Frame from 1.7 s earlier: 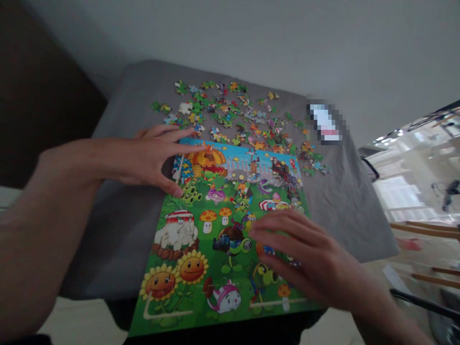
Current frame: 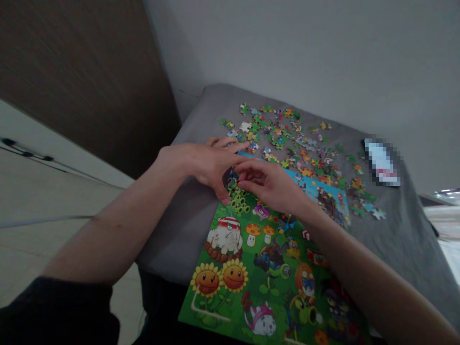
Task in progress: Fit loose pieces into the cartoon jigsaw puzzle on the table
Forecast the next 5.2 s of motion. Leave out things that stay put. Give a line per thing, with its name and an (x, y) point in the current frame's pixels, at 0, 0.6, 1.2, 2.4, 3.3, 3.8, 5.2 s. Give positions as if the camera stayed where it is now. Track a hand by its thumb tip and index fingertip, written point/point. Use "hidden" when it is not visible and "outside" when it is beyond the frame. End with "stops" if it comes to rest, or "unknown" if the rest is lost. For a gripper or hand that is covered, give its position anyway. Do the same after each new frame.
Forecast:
green jigsaw edge piece: (235, 180) (233, 187) (230, 195) (233, 195) (234, 193) (233, 194) (250, 193)
left hand: (225, 202)/(252, 164) (243, 172)/(256, 151) (237, 181)/(257, 154) (238, 184)/(245, 172) (240, 179)/(248, 153) (239, 184)/(250, 156) (242, 185)/(257, 158)
right hand: (239, 184)/(233, 176) (249, 188)/(244, 172) (234, 194)/(228, 195) (231, 232)/(229, 204) (231, 232)/(230, 204) (232, 232)/(229, 204) (252, 216)/(243, 196)

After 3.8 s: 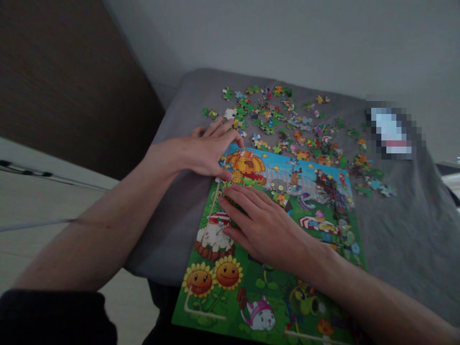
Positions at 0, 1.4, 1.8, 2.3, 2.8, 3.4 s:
green jigsaw edge piece: (221, 190) (235, 187) (271, 189) (251, 185) (279, 199) (272, 202)
left hand: (229, 178)/(238, 146) (231, 178)/(245, 147) (229, 183)/(246, 146) (233, 181)/(247, 145) (231, 183)/(247, 150) (232, 183)/(246, 151)
right hand: (222, 230)/(218, 201) (239, 212)/(229, 191) (282, 191)/(270, 189) (262, 197)/(254, 188) (283, 198)/(278, 201) (280, 201)/(266, 204)

